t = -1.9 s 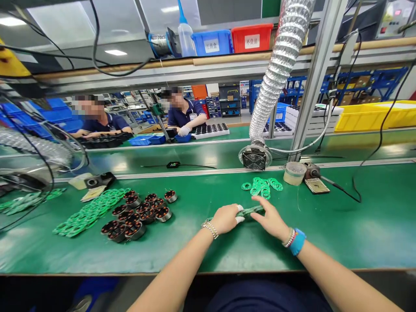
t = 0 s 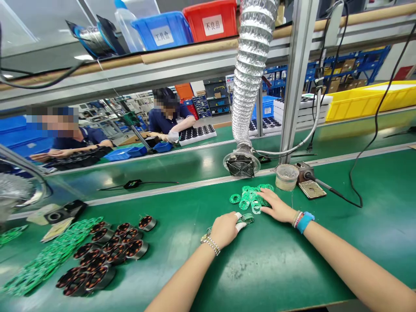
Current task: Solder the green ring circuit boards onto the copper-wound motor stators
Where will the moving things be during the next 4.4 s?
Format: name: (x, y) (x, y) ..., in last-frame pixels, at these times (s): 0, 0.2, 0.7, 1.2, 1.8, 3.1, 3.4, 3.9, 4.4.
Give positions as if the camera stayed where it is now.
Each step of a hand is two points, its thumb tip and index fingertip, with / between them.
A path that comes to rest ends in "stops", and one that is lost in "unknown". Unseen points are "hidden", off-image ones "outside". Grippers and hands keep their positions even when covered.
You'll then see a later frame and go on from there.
panel of green ring circuit boards: (246, 219) (245, 216) (238, 216) (236, 213) (231, 216) (233, 210) (243, 204) (240, 216) (240, 216)
left hand: (244, 223)/(240, 222) (244, 222)/(240, 220) (239, 222)/(235, 218) (236, 215)/(233, 215) (228, 222)/(230, 211) (225, 214)/(227, 203) (230, 205)/(234, 197) (240, 219)/(243, 206) (240, 222)/(239, 205)
right hand: (262, 206)/(256, 194) (252, 207)/(247, 194) (243, 217)/(237, 215) (248, 205)/(246, 200) (236, 219)/(231, 211) (241, 211)/(241, 206) (254, 206)/(253, 201) (245, 220)/(238, 210) (245, 222)/(238, 209)

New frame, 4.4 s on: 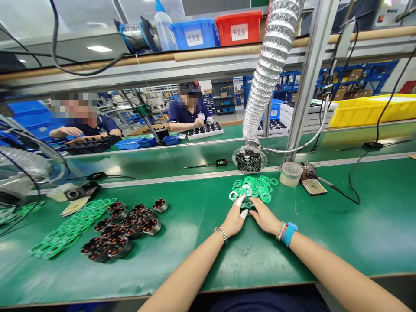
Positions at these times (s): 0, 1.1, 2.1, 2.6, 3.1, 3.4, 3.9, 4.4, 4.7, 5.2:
soldering iron: (326, 182) (326, 182) (326, 182) (326, 182) (326, 182) (330, 185) (346, 196) (292, 208) (270, 195) (254, 231)
copper-wound motor stator: (151, 226) (151, 226) (151, 226) (151, 226) (151, 226) (151, 226) (151, 226) (151, 226) (151, 226) (161, 234)
left hand: (247, 211)/(246, 196) (245, 213)/(246, 208) (247, 192)/(246, 181) (252, 196)/(247, 181) (206, 250)/(205, 231) (201, 257)/(200, 240) (203, 258)/(202, 242) (204, 257)/(204, 243) (165, 251)/(161, 238) (173, 234)/(169, 236)
right hand: (251, 211)/(245, 199) (250, 212)/(247, 208) (250, 191)/(248, 182) (259, 184)/(262, 178) (315, 171)/(311, 172) (318, 180)/(321, 177) (340, 189)/(339, 191) (285, 203)/(282, 196) (263, 197)/(262, 189) (247, 235)/(243, 223)

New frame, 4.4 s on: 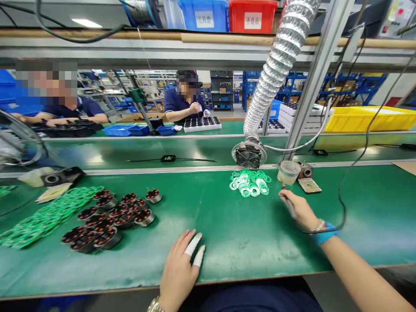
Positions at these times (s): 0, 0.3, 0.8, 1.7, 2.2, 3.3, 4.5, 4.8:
soldering iron: (289, 205) (268, 192) (252, 225) (239, 238) (266, 240) (270, 237) (272, 234) (260, 240)
copper-wound motor stator: (144, 218) (144, 218) (155, 226) (210, 251) (216, 239) stops
green ring circuit board: hidden hidden (244, 225) (241, 234) (239, 239) stops
left hand: (200, 250)/(200, 236) (158, 243)/(155, 230) (167, 227)/(163, 228) (214, 263)/(213, 243) (218, 250)/(223, 230) stops
right hand: (282, 200)/(280, 193) (261, 193)/(260, 186) (245, 229)/(242, 217) (230, 242)/(226, 231) (255, 238)/(249, 230) (256, 237)/(252, 237) (260, 233)/(255, 227) (254, 243)/(246, 236)

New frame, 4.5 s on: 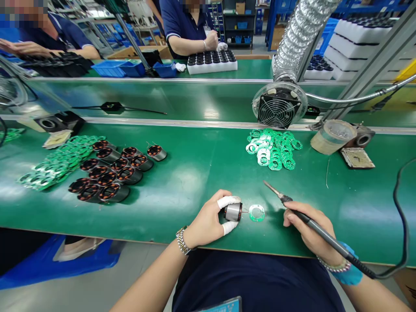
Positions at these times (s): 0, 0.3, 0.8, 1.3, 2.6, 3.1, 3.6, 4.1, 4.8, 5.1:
soldering iron: (306, 219) (287, 223) (291, 224) (265, 217) (252, 216) (258, 223) (260, 224) (288, 230) (263, 222) (264, 222)
copper-wound motor stator: (233, 211) (232, 210) (241, 219) (240, 220) (238, 224) (240, 222) (240, 221) stops
green ring circuit board: (257, 212) (257, 213) (260, 218) (249, 210) (242, 220) (243, 216) stops
left hand: (234, 221)/(241, 204) (235, 221)/(240, 202) (249, 230)/(243, 210) (246, 229)/(240, 210) (240, 219)/(235, 218) (237, 216)/(233, 216) (238, 216)/(233, 217) (237, 219)/(233, 218) (235, 218)/(234, 217) (239, 234)/(242, 235)
right hand: (288, 215)/(283, 207) (278, 224)/(270, 217) (265, 228)/(267, 206) (244, 221)/(247, 202) (240, 214)/(234, 213) (246, 222)/(238, 214) (249, 224)/(242, 217) (271, 226)/(263, 222) (248, 226)/(238, 213) (249, 227)/(242, 211)

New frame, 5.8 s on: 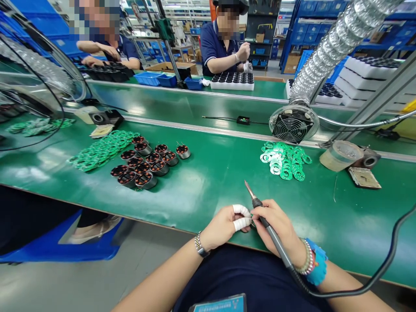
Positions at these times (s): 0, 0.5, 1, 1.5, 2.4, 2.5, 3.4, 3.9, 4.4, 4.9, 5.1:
soldering iron: (267, 225) (299, 234) (302, 236) (279, 220) (272, 227) (269, 229) (305, 246) (285, 223) (281, 221) (287, 217) (287, 216)
left hand: (256, 220)/(252, 221) (256, 220)/(249, 221) (254, 220)/(249, 221) (251, 223)/(250, 222) (256, 226)/(253, 227) (255, 226)/(252, 228) (255, 225)/(251, 228) (254, 224)/(251, 226) (260, 232)/(253, 210) (257, 227)/(253, 210) (257, 227)/(253, 210)
right hand: (258, 220)/(249, 216) (285, 232)/(276, 222) (284, 231)/(274, 228) (267, 221)/(258, 210) (261, 223)/(254, 218) (260, 223)/(253, 217) (289, 242)/(278, 236) (270, 227)/(266, 211) (264, 226)/(262, 210) (270, 221)/(270, 201) (270, 221)/(271, 201)

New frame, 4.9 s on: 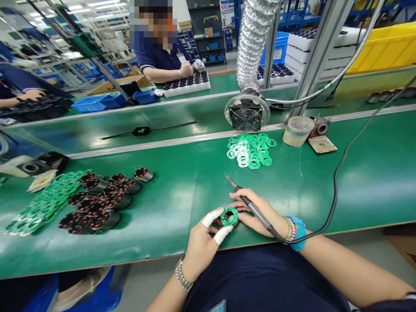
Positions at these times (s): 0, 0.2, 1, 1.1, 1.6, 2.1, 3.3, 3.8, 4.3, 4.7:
soldering iron: (252, 207) (252, 206) (251, 205) (251, 205) (252, 214) (247, 216) (245, 218) (246, 218) (245, 218) (242, 221)
left hand: (230, 226)/(225, 209) (230, 226)/(225, 210) (229, 227)/(225, 211) (229, 227)/(224, 211) (231, 228)/(226, 211) (226, 235)/(223, 216) (220, 226)/(223, 232) (221, 224)/(223, 228) (217, 241)/(226, 225) (218, 221)/(221, 228)
right hand: (239, 216)/(233, 197) (238, 216)/(234, 197) (238, 216)/(235, 198) (237, 217)/(234, 198) (237, 221)/(232, 205) (232, 224)/(227, 210) (232, 224)/(226, 211) (233, 225)/(226, 211) (234, 224)/(226, 212) (232, 227)/(225, 214)

